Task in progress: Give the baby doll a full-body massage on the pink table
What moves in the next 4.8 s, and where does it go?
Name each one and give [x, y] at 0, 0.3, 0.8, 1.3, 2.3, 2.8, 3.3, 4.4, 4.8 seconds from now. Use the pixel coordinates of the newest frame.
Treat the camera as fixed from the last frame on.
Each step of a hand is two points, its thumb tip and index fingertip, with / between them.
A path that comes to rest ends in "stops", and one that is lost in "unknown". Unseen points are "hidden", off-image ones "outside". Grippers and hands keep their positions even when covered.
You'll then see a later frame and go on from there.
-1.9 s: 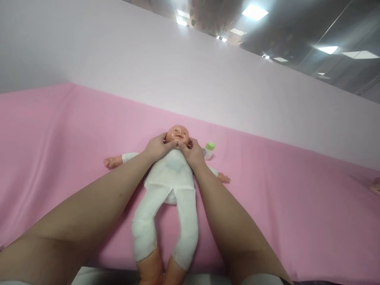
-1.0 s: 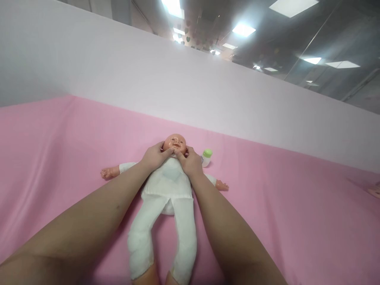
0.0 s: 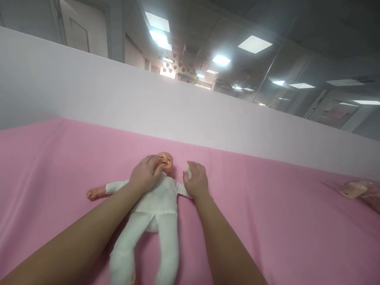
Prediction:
left hand: [163, 166]/[162, 160] [192, 170]/[187, 170] [187, 159]/[187, 166] [155, 161]/[166, 166] [146, 158]/[167, 163] [138, 157]/[160, 158] [147, 161]/[168, 163] [147, 160]/[167, 163] [141, 157]/[153, 162]
right hand: [185, 174]/[186, 164] [192, 177]/[190, 164] [191, 176]/[189, 163] [177, 177]/[177, 162] [146, 203]/[150, 173] [139, 214]/[137, 185] [144, 204]/[147, 175] [139, 205]/[148, 173] [141, 206]/[141, 190]

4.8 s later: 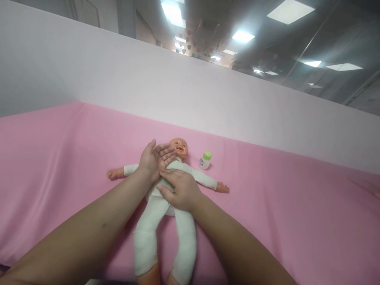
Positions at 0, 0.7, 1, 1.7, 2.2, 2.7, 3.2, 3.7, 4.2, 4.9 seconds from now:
left hand: [157, 141]/[169, 146] [166, 160]/[164, 166] [166, 160]/[165, 166] [194, 209]/[203, 212] [170, 166]/[173, 162] [164, 162]/[167, 167] [166, 163]/[167, 167] [189, 209]/[196, 209] [183, 181]/[186, 166] [165, 162]/[170, 164]
right hand: [158, 189]/[157, 174] [150, 243]/[142, 210] [174, 185]/[170, 171] [189, 169]/[186, 171] [190, 171]/[187, 172] [146, 238]/[138, 209] [177, 179]/[172, 169] [192, 173]/[186, 169] [191, 173]/[184, 170] [146, 250]/[138, 212]

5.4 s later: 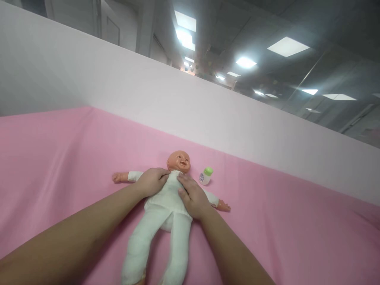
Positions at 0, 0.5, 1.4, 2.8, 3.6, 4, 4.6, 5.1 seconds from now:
left hand: [169, 176]/[173, 178] [185, 224]/[193, 222] [165, 173]/[165, 179] [160, 178]/[155, 179] [176, 195]/[180, 182] [169, 180]/[171, 173] [153, 183]/[165, 177] [137, 171]/[129, 169]
right hand: [179, 190]/[177, 177] [193, 189]/[190, 188] [157, 229]/[151, 210] [192, 190]/[191, 186] [191, 190]/[186, 184] [140, 261]/[137, 221] [192, 196]/[195, 185] [213, 202]/[215, 199]

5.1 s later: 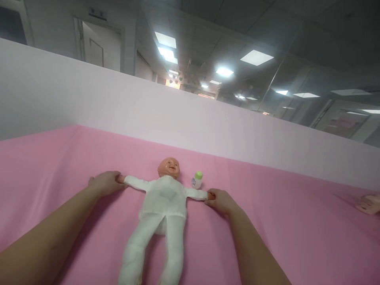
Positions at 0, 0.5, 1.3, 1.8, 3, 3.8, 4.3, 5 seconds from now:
left hand: [129, 185]/[121, 184] [130, 175]/[126, 167] [128, 172]/[125, 173] [127, 176]/[128, 171] [130, 175]/[130, 173] [127, 176]/[129, 171] [133, 174]/[132, 175] unknown
right hand: [207, 204]/[209, 201] [210, 191]/[211, 186] [209, 187]/[210, 191] [209, 191]/[208, 189] [208, 193]/[209, 191] [208, 192]/[208, 188] [206, 193]/[211, 194] [209, 191]/[208, 189]

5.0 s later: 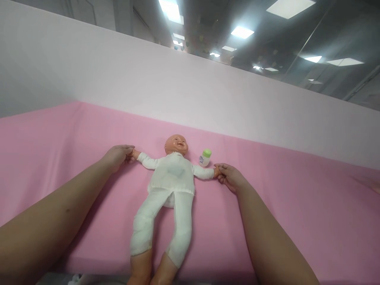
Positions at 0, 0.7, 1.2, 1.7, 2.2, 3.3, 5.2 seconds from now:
right hand: [217, 169]/[215, 168] [215, 166]/[218, 172] [217, 168]/[215, 168] [216, 173]/[218, 172] [217, 166]/[215, 170] [218, 167]/[217, 170] [201, 168]/[205, 158]

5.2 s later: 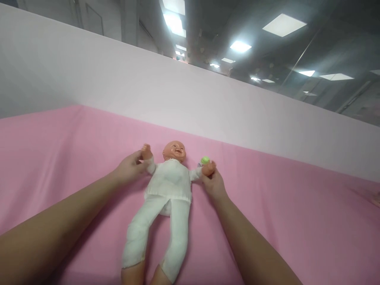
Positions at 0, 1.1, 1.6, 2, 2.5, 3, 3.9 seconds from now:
left hand: [151, 165]/[150, 160] [156, 181]/[168, 173] unknown
right hand: [199, 174]/[203, 165] [189, 189]/[178, 181] [212, 170]/[213, 169] [210, 170]/[214, 166] [189, 191]/[176, 185] [214, 172]/[219, 167] [185, 189]/[180, 182]

